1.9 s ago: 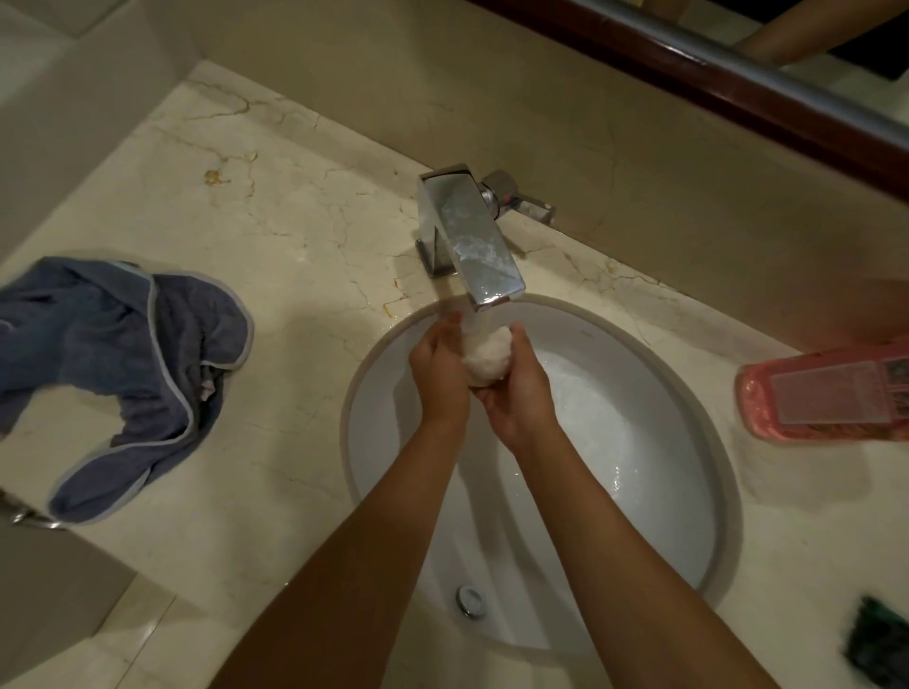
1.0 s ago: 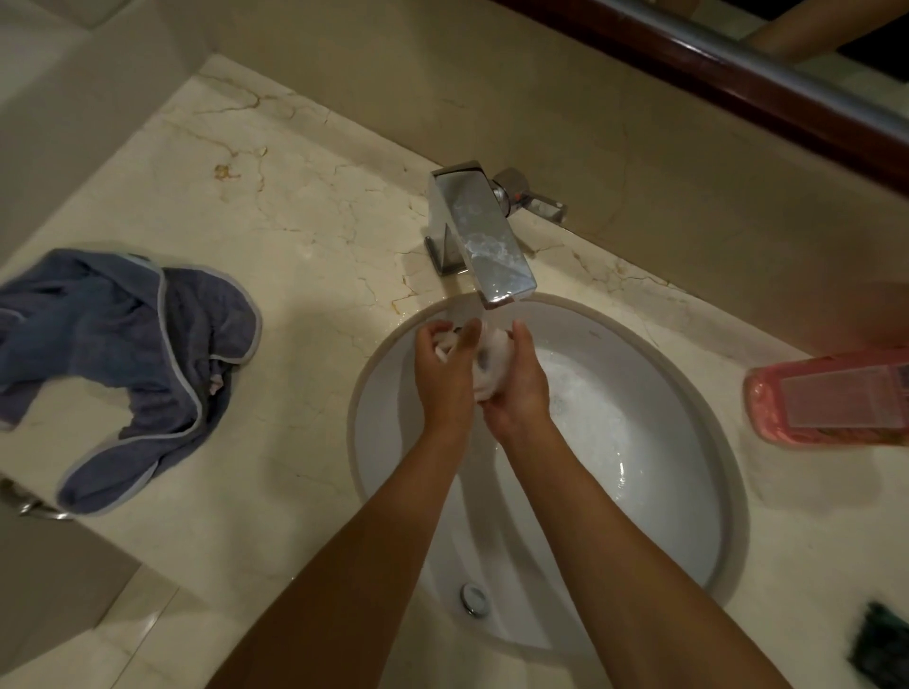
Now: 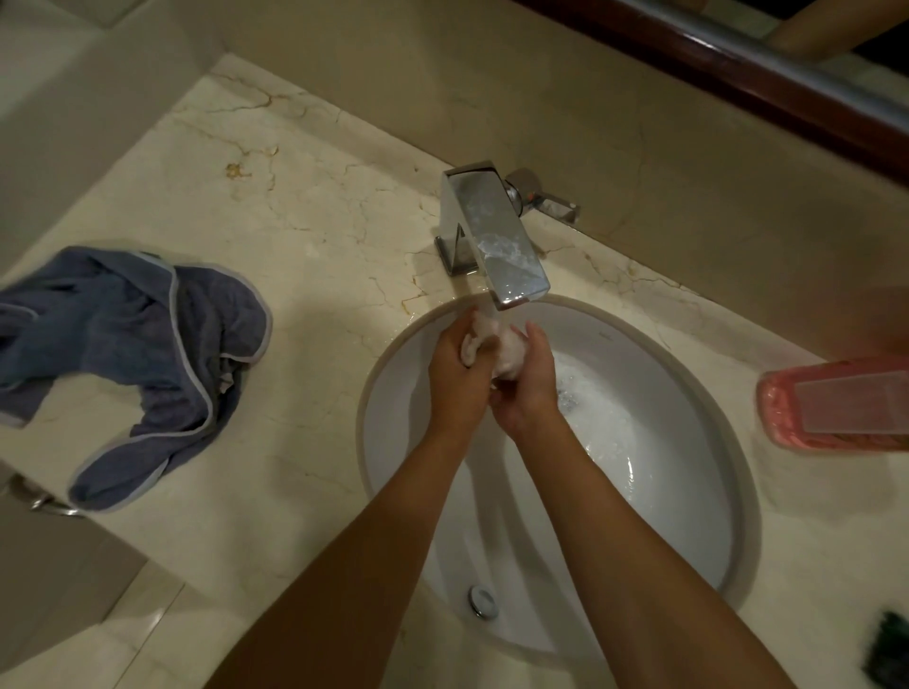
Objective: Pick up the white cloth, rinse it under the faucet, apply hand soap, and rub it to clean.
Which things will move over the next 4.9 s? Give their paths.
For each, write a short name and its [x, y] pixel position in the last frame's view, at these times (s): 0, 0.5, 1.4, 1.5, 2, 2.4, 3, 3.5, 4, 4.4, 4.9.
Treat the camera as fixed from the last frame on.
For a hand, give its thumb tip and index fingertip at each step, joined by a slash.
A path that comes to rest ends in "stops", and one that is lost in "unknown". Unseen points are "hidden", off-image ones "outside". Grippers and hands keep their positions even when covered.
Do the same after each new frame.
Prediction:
white cloth with flower emblem: [498, 347] [494, 359] [503, 360] [506, 362] [501, 356] [492, 356] [509, 364] [514, 366] [514, 378] [564, 399] [714, 446]
left hand: [493, 337]/[483, 317] [477, 309]/[491, 327] [481, 320]/[498, 358] [482, 323]/[501, 360] [469, 330]/[479, 321] [471, 326]/[488, 353] [489, 323]/[496, 352] [478, 324]/[491, 367] [473, 336]/[483, 376] [524, 355]/[545, 371] [737, 369]/[709, 361]
right hand: [510, 325]/[488, 332] [502, 334]/[490, 328] [511, 331]/[500, 345] [516, 332]/[505, 348] [502, 311]/[485, 329] [502, 329]/[500, 342] [527, 341]/[512, 341] [593, 272]/[588, 251] [587, 237]/[557, 219] [610, 366]/[578, 362] [772, 406]/[738, 378]

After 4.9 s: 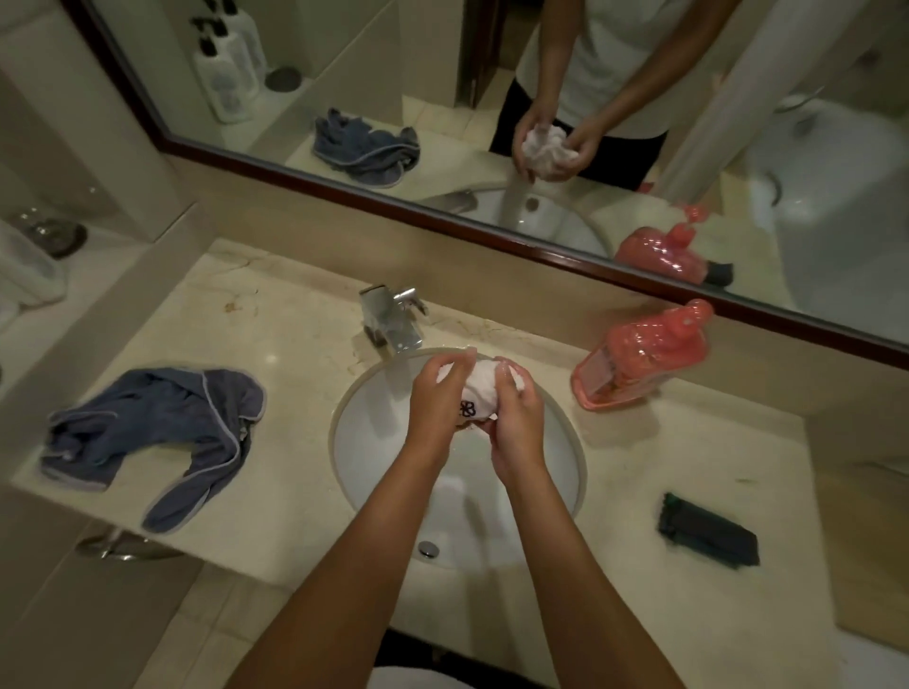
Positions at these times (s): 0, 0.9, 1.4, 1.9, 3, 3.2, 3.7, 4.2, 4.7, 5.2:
white cloth with flower emblem: [480, 389] [454, 383] [458, 379] [465, 378] [470, 345] [465, 355] [467, 350] [480, 356] [499, 341] [493, 340]
left hand: [470, 354]/[470, 355] [448, 334]/[454, 350] [442, 338]/[449, 373] [474, 340]/[491, 377] [455, 307]/[463, 317] [465, 331]/[471, 336] [474, 306]/[492, 330] [495, 306]/[507, 340] [509, 315]/[507, 310] [483, 277]/[463, 333]
right hand: [496, 368]/[489, 361] [462, 358]/[446, 363] [490, 352]/[472, 383] [496, 343]/[478, 360] [496, 317]/[472, 355] [478, 327]/[469, 368] [493, 302]/[488, 347] [510, 304]/[507, 342] [519, 293]/[479, 320] [515, 317]/[492, 335]

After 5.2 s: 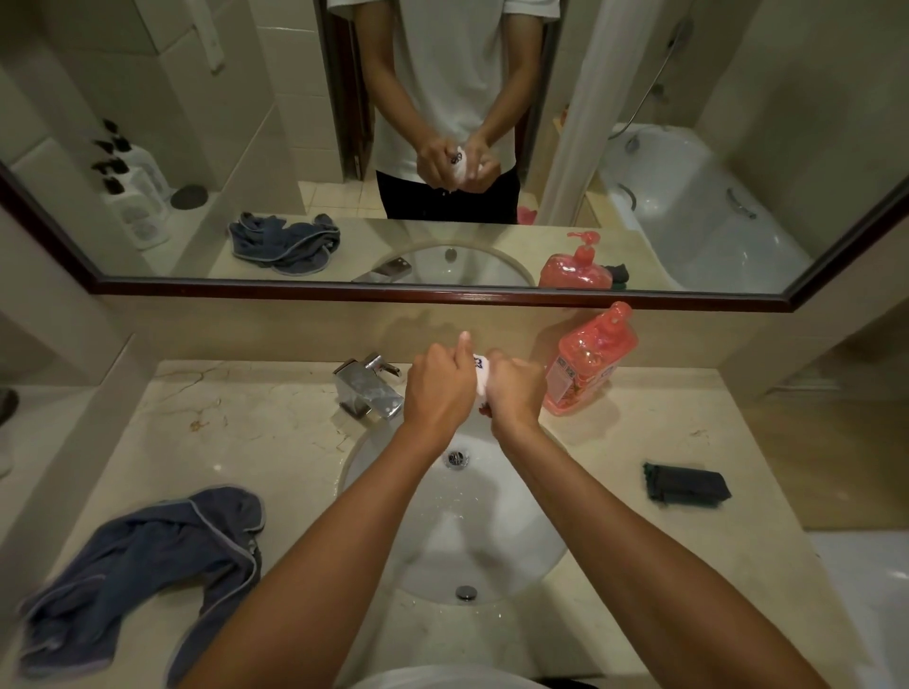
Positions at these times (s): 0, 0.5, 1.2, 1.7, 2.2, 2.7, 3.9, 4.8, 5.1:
white cloth with flower emblem: [481, 379] [478, 383] [483, 389] [480, 395] [487, 386] [472, 390] [474, 382] [465, 384] [455, 363]
left hand: [460, 331]/[458, 380] [463, 345]/[468, 386] [468, 374]/[485, 395] [471, 361]/[487, 404] [490, 357]/[476, 366] [453, 355]/[465, 386] [458, 354]/[461, 373] [429, 321]/[451, 353] [447, 297]/[443, 342]
right hand: [491, 355]/[478, 375] [496, 349]/[490, 384] [508, 345]/[510, 383] [502, 350]/[503, 389] [474, 351]/[465, 374] [489, 349]/[493, 388] [477, 363]/[468, 371] [492, 349]/[471, 376] [496, 323]/[457, 332]

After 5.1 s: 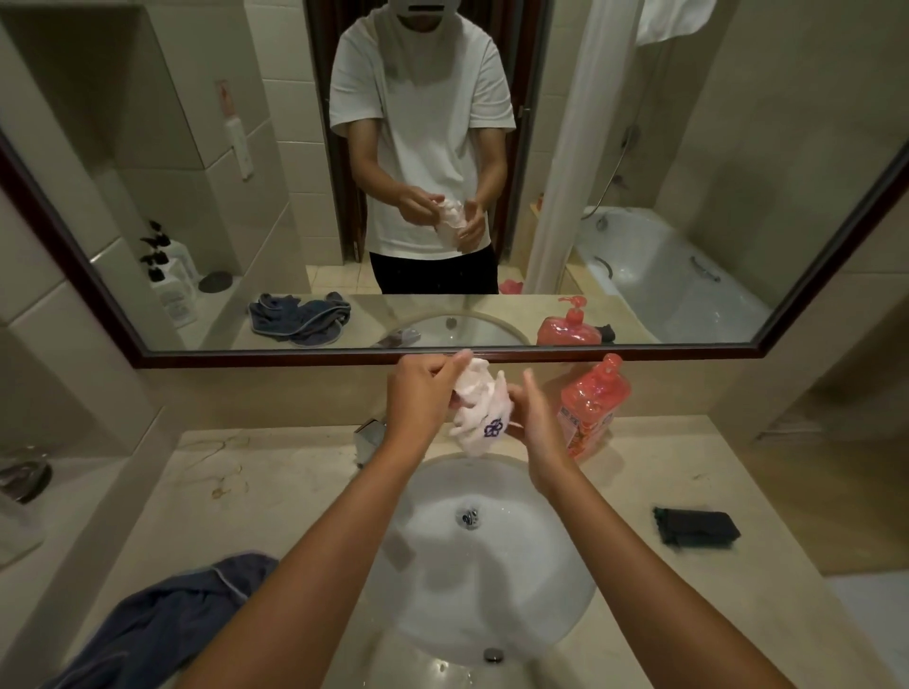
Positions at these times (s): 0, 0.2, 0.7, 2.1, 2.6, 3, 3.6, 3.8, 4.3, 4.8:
white cloth with flower emblem: [480, 406] [468, 412] [481, 394] [486, 369] [458, 357] [469, 371] [469, 370] [482, 389] [484, 386] [493, 393]
left hand: [472, 350]/[470, 387] [472, 340]/[466, 371] [478, 335]/[487, 334] [463, 310]/[496, 332] [454, 309]/[471, 301] [461, 366]/[456, 339] [458, 340]/[466, 333] [428, 349]/[438, 353] [416, 346]/[432, 350] [415, 363]/[424, 354]
right hand: [513, 370]/[479, 381] [469, 380]/[466, 366] [484, 341]/[485, 350] [532, 301]/[522, 313] [519, 350]/[471, 393] [516, 351]/[504, 355] [498, 376]/[494, 346] [524, 358]/[523, 344] [553, 356]/[549, 345] [584, 355]/[578, 352]

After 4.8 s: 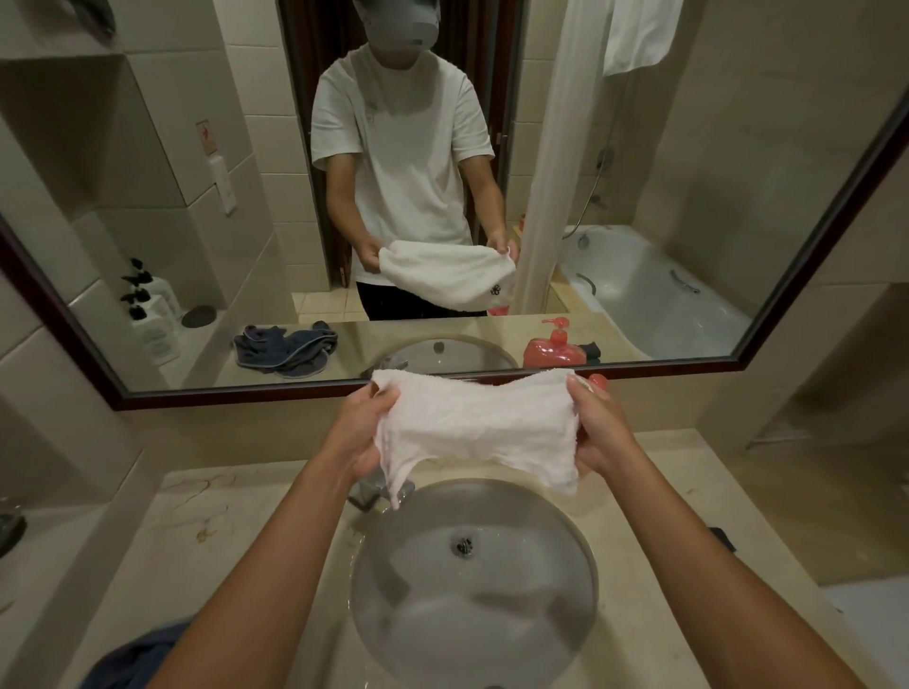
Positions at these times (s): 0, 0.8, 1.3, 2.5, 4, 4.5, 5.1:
white cloth with flower emblem: [479, 422] [465, 444] [470, 432] [454, 443] [461, 453] [474, 443] [463, 492]
left hand: [399, 396]/[409, 385] [377, 360]/[394, 356] [359, 364]/[384, 365] [479, 362]/[468, 384] [404, 377]/[389, 392] [425, 385]/[425, 386] [473, 397]/[471, 404]
right hand: [567, 379]/[561, 377] [561, 413]/[561, 412] [583, 402]/[577, 407] [470, 431]/[492, 445] [531, 408]/[544, 416] [524, 390]/[523, 390] [483, 406]/[467, 406]

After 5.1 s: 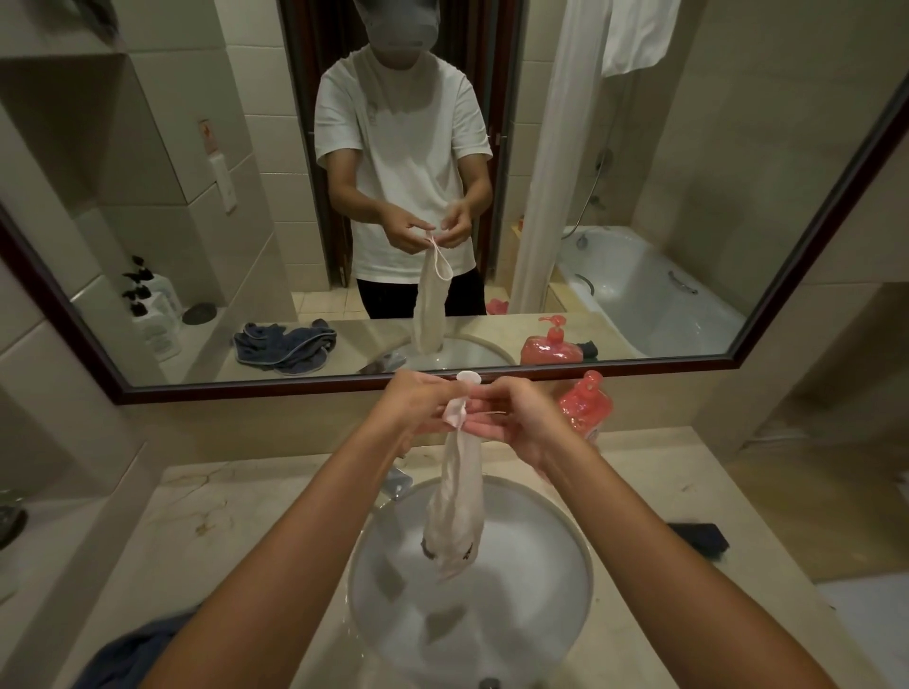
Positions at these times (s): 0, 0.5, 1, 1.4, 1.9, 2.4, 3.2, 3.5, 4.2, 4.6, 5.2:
white cloth with flower emblem: [459, 483] [459, 437] [476, 435] [486, 438] [476, 454] [537, 475] [613, 479] [646, 476] [687, 468] [705, 482] [731, 480]
left hand: [469, 391]/[467, 397] [449, 368]/[468, 369] [443, 370]/[445, 368] [480, 412]/[480, 412] [484, 409]/[498, 413] [499, 410]/[503, 436] [581, 461]/[579, 428] [608, 445]/[608, 438] [676, 413]/[678, 408] [687, 424]/[666, 417] [698, 462]/[704, 480]
right hand: [478, 399]/[463, 399] [490, 392]/[494, 380] [512, 360]/[507, 377] [523, 326]/[493, 340] [539, 409]/[498, 428] [571, 445]/[558, 429] [657, 470]/[654, 444] [686, 456]/[691, 452] [729, 476]/[667, 465] [743, 471]/[703, 456] [758, 466]/[739, 432]

